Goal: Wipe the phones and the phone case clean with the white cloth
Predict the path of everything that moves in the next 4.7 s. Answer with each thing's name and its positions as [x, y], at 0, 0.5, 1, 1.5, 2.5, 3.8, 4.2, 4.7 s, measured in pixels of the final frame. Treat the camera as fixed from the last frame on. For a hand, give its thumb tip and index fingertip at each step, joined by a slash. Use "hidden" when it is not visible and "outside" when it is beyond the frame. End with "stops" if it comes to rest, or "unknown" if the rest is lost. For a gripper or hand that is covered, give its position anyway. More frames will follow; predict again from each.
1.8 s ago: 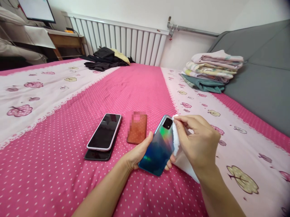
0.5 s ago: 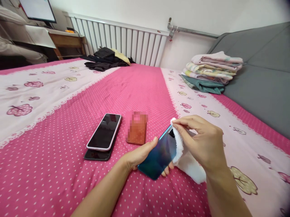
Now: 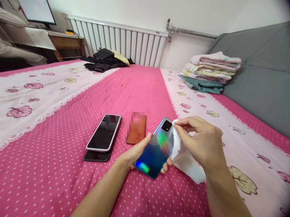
iridescent blue smartphone: [155, 148] [152, 142] [145, 137] [148, 137] [153, 144] [151, 140] [148, 138] [148, 134]
white cloth: [185, 158] [173, 161] [181, 158] [181, 152] [180, 154] [178, 154] [176, 155] [185, 147]
left hand: [150, 131]/[170, 161] [146, 129]/[165, 141] [136, 121]/[160, 137] [138, 122]/[163, 136] [146, 129]/[168, 151] [142, 126]/[165, 138] [142, 125]/[159, 129] [141, 124]/[156, 127]
right hand: [178, 125]/[175, 124] [162, 140]/[157, 144] [172, 134]/[167, 134] [180, 119]/[179, 113] [173, 121]/[169, 119] [170, 124]/[167, 121] [154, 138]/[150, 138] [146, 145]/[142, 145]

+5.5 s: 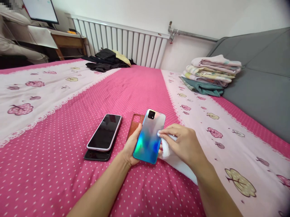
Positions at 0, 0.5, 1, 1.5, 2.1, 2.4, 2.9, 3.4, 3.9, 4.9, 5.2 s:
iridescent blue smartphone: [149, 136] [150, 138] [152, 140] [152, 141] [153, 145] [152, 144] [159, 133] [158, 132] [160, 135] [157, 131] [158, 132]
white cloth: [174, 158] [174, 159] [172, 159] [176, 153] [168, 156] [169, 157] [168, 153] [169, 159] [172, 155] [167, 156] [170, 152]
left hand: [142, 125]/[161, 132] [143, 126]/[161, 133] [147, 128]/[163, 134] [149, 129]/[165, 137] [153, 131]/[165, 137] [150, 130]/[164, 137] [165, 143]/[168, 140] [166, 146]/[166, 138] [168, 150]/[167, 132] [166, 152]/[164, 131] [170, 170]/[158, 123]
right hand: [163, 133]/[158, 134] [161, 137]/[157, 138] [156, 137]/[151, 137] [154, 141]/[148, 141] [161, 127]/[158, 126] [155, 133]/[150, 133] [169, 125]/[163, 122] [161, 136]/[155, 135] [170, 126]/[165, 124] [162, 132]/[156, 130] [168, 129]/[164, 124]

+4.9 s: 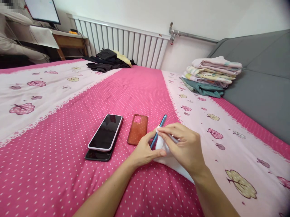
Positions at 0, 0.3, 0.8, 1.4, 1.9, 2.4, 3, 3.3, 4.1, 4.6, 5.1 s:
iridescent blue smartphone: [158, 131] [159, 132] [160, 138] [161, 146] [158, 144] [159, 139] [155, 136] [154, 133] [146, 139] [140, 140] [131, 134]
white cloth: [169, 157] [171, 153] [168, 165] [177, 162] [169, 164] [163, 171] [172, 153] [170, 152] [172, 158] [173, 162] [169, 164]
left hand: [167, 152]/[165, 132] [171, 170]/[159, 123] [170, 171]/[164, 131] [171, 172]/[167, 137] [169, 167]/[165, 135] [170, 163]/[163, 135] [165, 151]/[164, 131] [161, 140]/[162, 140] [150, 130]/[153, 129] [128, 119]/[146, 123] [106, 121]/[130, 114]
right hand: [163, 132]/[157, 130] [169, 129]/[166, 124] [165, 146]/[159, 144] [175, 133]/[171, 133] [168, 139]/[163, 138] [161, 150]/[153, 149] [168, 126]/[165, 123] [165, 125]/[162, 122] [153, 140]/[153, 146] [156, 147]/[153, 149] [160, 141]/[160, 139]

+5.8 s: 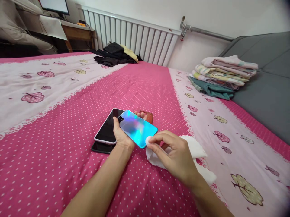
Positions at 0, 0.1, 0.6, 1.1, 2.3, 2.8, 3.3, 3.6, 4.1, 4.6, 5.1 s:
iridescent blue smartphone: [137, 128] [137, 128] [137, 129] [138, 128] [142, 133] [145, 135] [147, 138] [150, 136] [152, 139] [153, 143] [155, 146]
white cloth: [186, 153] [189, 153] [168, 159] [173, 158] [182, 156] [183, 157] [179, 159] [190, 155] [191, 156] [193, 156] [191, 158]
left hand: [116, 117]/[134, 112] [115, 117]/[134, 112] [116, 115]/[136, 112] [112, 113]/[135, 110] [123, 115]/[147, 115] [128, 116]/[152, 118] [132, 117]/[155, 120] [136, 119]/[159, 125] [137, 121]/[160, 128] [141, 122]/[157, 129] [142, 121]/[159, 127]
right hand: [152, 143]/[149, 144] [149, 146]/[145, 147] [160, 138]/[155, 137] [165, 135]/[164, 135] [156, 137]/[152, 137] [159, 136]/[155, 135] [161, 136]/[156, 136] [149, 144]/[144, 145] [151, 142]/[146, 143] [156, 136]/[150, 136] [160, 133]/[155, 133]

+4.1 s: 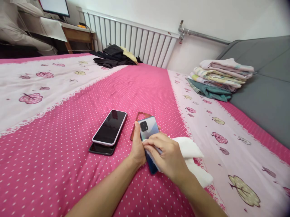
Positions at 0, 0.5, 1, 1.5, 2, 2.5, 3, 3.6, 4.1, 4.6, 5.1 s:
iridescent blue smartphone: [150, 140] [151, 144] [153, 148] [152, 147] [156, 153] [155, 152] [154, 151] [145, 138] [138, 132] stops
white cloth: [188, 157] [190, 157] [189, 159] [180, 159] [171, 157] [172, 161] [177, 161] [186, 158] [179, 162] [178, 148] [169, 151]
left hand: [136, 122]/[158, 129] [139, 123]/[155, 130] [140, 122]/[157, 129] [138, 121]/[160, 128] [156, 130]/[172, 133] [151, 126]/[168, 132] [148, 124]/[163, 137] [131, 117]/[154, 124] [117, 113]/[144, 115] stops
right hand: [149, 143]/[144, 144] [154, 137]/[148, 137] [158, 134]/[153, 135] [160, 136]/[154, 137] [170, 129]/[165, 126] [164, 135]/[159, 134] [160, 145]/[155, 147] [154, 163]/[147, 167] [168, 136]/[163, 135] [185, 120]/[183, 116] [171, 159]/[175, 163]

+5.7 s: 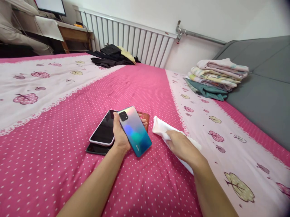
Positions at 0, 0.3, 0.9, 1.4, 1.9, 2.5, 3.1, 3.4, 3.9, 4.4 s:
iridescent blue smartphone: [135, 131] [136, 131] [131, 133] [128, 118] [138, 140] [154, 174] [158, 161] [159, 159] [154, 154] [151, 149]
white cloth: [171, 136] [180, 145] [158, 141] [156, 141] [163, 146] [173, 157] [170, 164] [172, 165] [175, 167] [179, 162]
left hand: [115, 114]/[141, 115] [115, 113]/[141, 116] [118, 115]/[139, 113] [126, 117]/[143, 119] [139, 124]/[154, 121] [155, 130]/[169, 131] [162, 135]/[175, 136] [159, 134]/[177, 138] [149, 125]/[170, 131] [142, 120]/[171, 131]
right hand: [169, 140]/[167, 141] [177, 125]/[183, 138] [143, 143]/[141, 151] [130, 154]/[128, 134] [142, 143]/[141, 123] [161, 132]/[154, 118] [173, 128]/[170, 136] [178, 124]/[176, 134] [173, 125]/[169, 128] [183, 123]/[178, 123]

